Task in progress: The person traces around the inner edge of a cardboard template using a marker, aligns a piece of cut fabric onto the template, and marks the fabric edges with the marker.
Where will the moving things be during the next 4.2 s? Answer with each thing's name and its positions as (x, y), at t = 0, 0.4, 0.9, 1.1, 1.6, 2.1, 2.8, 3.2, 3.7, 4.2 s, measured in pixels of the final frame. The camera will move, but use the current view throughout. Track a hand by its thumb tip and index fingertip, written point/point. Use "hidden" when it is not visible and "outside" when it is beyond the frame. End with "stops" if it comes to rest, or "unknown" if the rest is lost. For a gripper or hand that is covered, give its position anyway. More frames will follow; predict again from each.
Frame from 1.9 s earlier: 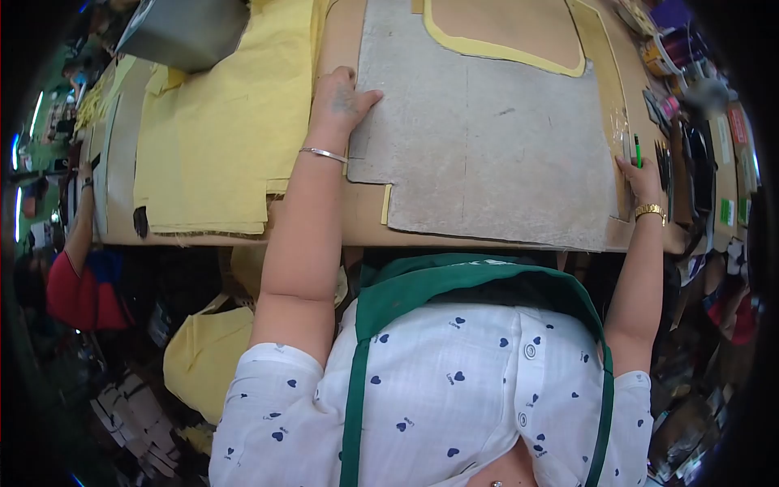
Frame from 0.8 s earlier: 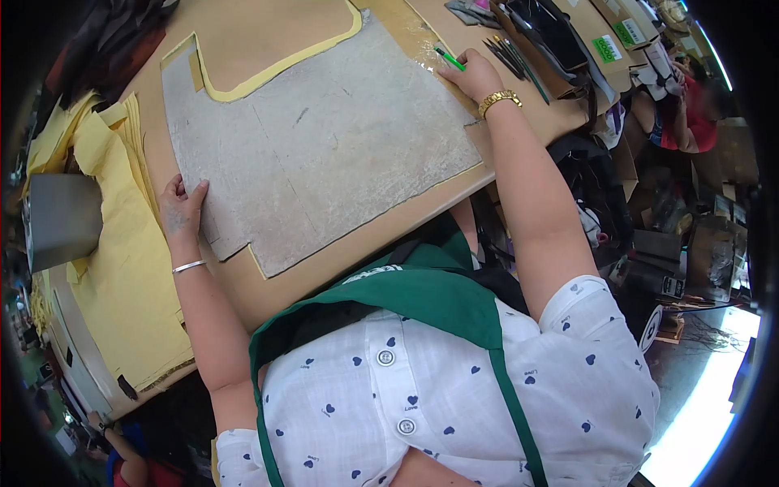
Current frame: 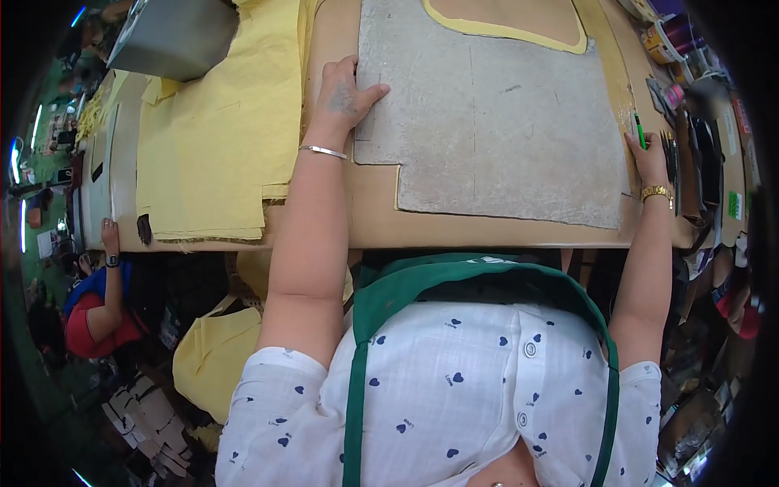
gray U-shaped cardboard template: (497, 112) (498, 111) (499, 114) (501, 112) (505, 114) (502, 117) (486, 117) (482, 114) (476, 114) (467, 111)

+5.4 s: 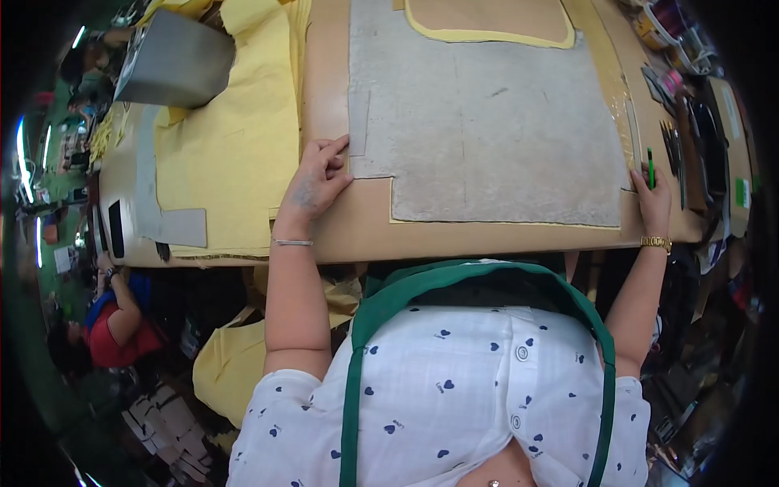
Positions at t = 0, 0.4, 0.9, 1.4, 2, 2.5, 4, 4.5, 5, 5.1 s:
gray U-shaped cardboard template: (489, 116) (490, 118) (493, 119) (496, 116) (501, 124) (492, 132) stops
green marker: (651, 169) (652, 172) (654, 173) (652, 174) (654, 177) (654, 173) outside outside outside outside
left hand: (348, 177)/(348, 140) (346, 176)/(350, 138) (347, 175)/(346, 138) (396, 83)/(372, 57) outside outside outside stops
right hand: (634, 170)/(640, 167) (634, 173)/(641, 167) (634, 174)/(640, 170) (633, 177)/(641, 172) (633, 181)/(642, 173) (633, 181)/(643, 172) outside outside outside outside

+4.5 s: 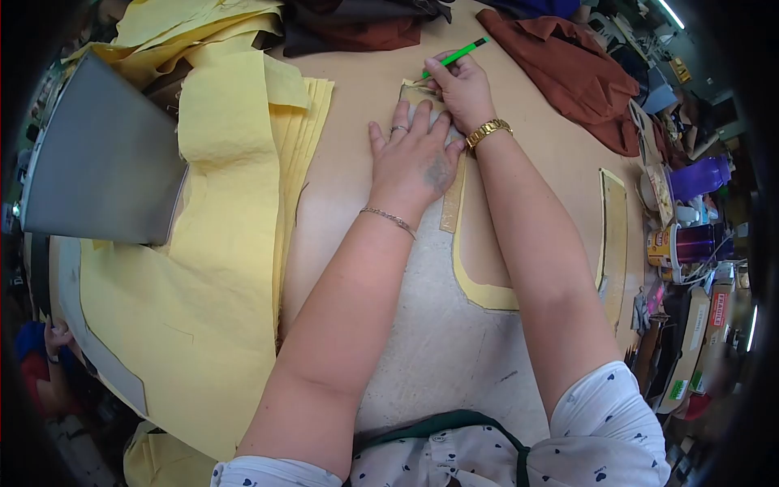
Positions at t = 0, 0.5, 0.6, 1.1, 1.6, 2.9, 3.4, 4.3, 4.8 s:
green marker: (453, 57) (463, 54) (437, 49) (512, 116) (492, 190) (498, 146) (597, 314) (631, 269) (628, 268)
left hand: (455, 143)/(441, 113) (454, 141)/(442, 111) (455, 140)/(443, 110) (455, 144)/(444, 113) (456, 143)/(443, 113) (457, 145)/(444, 114) (458, 144)/(444, 113) (603, 259)/(604, 232) (604, 345)/(617, 324)
right hand: (426, 62)/(430, 63) (433, 72)/(439, 69) (418, 68)/(425, 67) (484, 116)/(488, 117) (467, 199)/(477, 196) (475, 155)/(482, 154) (575, 315)/(579, 312) (629, 280)/(627, 278) (625, 281)/(625, 276)

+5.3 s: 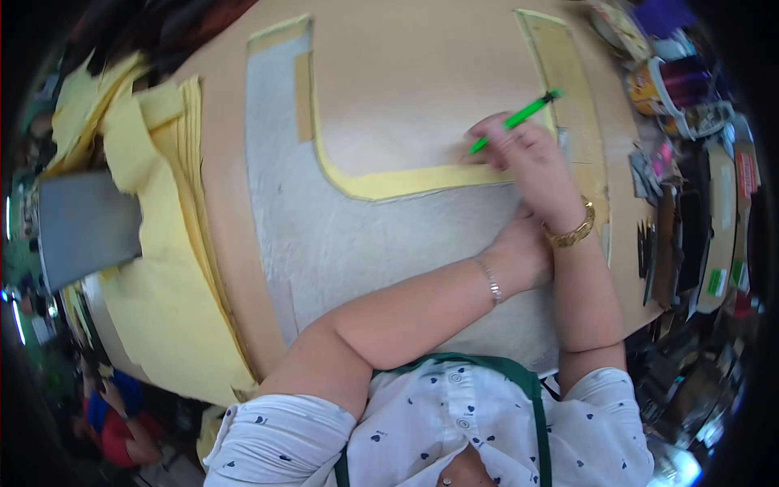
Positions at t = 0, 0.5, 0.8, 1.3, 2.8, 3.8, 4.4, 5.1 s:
green marker: (514, 121) (395, 181) (586, 131) outside (570, 1) (601, 21) outside (619, 48)
left hand: (563, 253)/(573, 220) (567, 247)/(578, 208) (568, 255)/(581, 213) (570, 254)/(583, 212) (571, 235)/(576, 215) (567, 86)/(558, 54) (567, 76)/(553, 37) (574, 96)/(556, 43)
right hand: (496, 131)/(485, 134) (373, 200)/(377, 191) (558, 147)/(561, 144) outside outside/(559, 2) (589, 27)/(583, 35) outside (602, 37)/(601, 41)

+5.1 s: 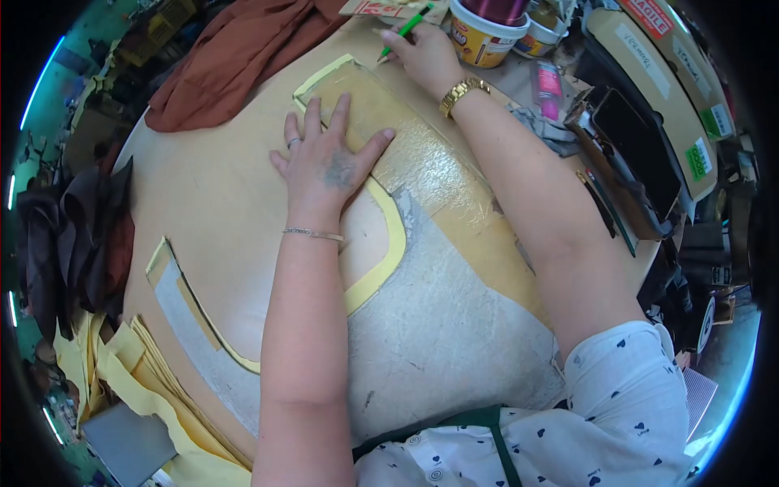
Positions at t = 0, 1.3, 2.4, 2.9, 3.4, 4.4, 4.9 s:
gray U-shaped cardboard template: (408, 341) (408, 341) (408, 341) (408, 341) (408, 341) (402, 351) (425, 356)
green marker: (407, 28) (390, 40) (594, 286) (637, 383) (606, 321) (598, 284) (603, 298)
left hand: (388, 140)/(335, 101) (402, 147)/(358, 104) (537, 313)/(516, 244) (536, 314)/(522, 256) outside/(254, 472) outside/(282, 483) (292, 456)/(271, 448)
right hand: (379, 38)/(387, 39) (378, 57)/(389, 56) (577, 291)/(576, 283) (626, 381)/(627, 374) (592, 336)/(590, 319) (577, 298)/(575, 291) (589, 311)/(595, 297)

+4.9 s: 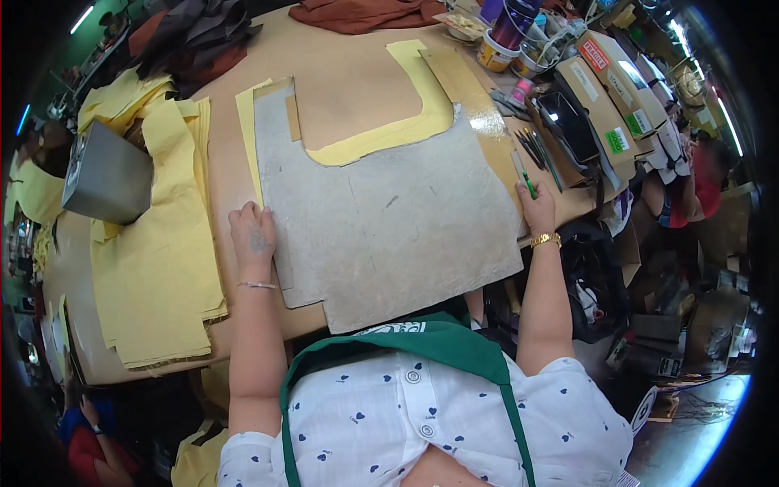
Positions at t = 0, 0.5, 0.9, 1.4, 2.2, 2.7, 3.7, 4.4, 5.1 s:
gray U-shaped cardboard template: (392, 222) (391, 231) (391, 232) (392, 222) (419, 189) (414, 173) (414, 205) (404, 213) (435, 248)
yellow cut fabric piece: (383, 138) (389, 140) (387, 140) (343, 142) (158, 340) outside (189, 474) stops
yellow cut fabric piece: (158, 268) (158, 268) (158, 268) (158, 268) (158, 268) (158, 268) (151, 284) (101, 352) (362, 189)
left hand: (265, 212)/(251, 203) (267, 189)/(254, 187) (263, 176)/(252, 177) (222, 167)/(216, 176) (116, 248)/(128, 232) (160, 481)/outside (201, 175)/(171, 168) (59, 336)/(62, 328) (311, 205)/(285, 181)

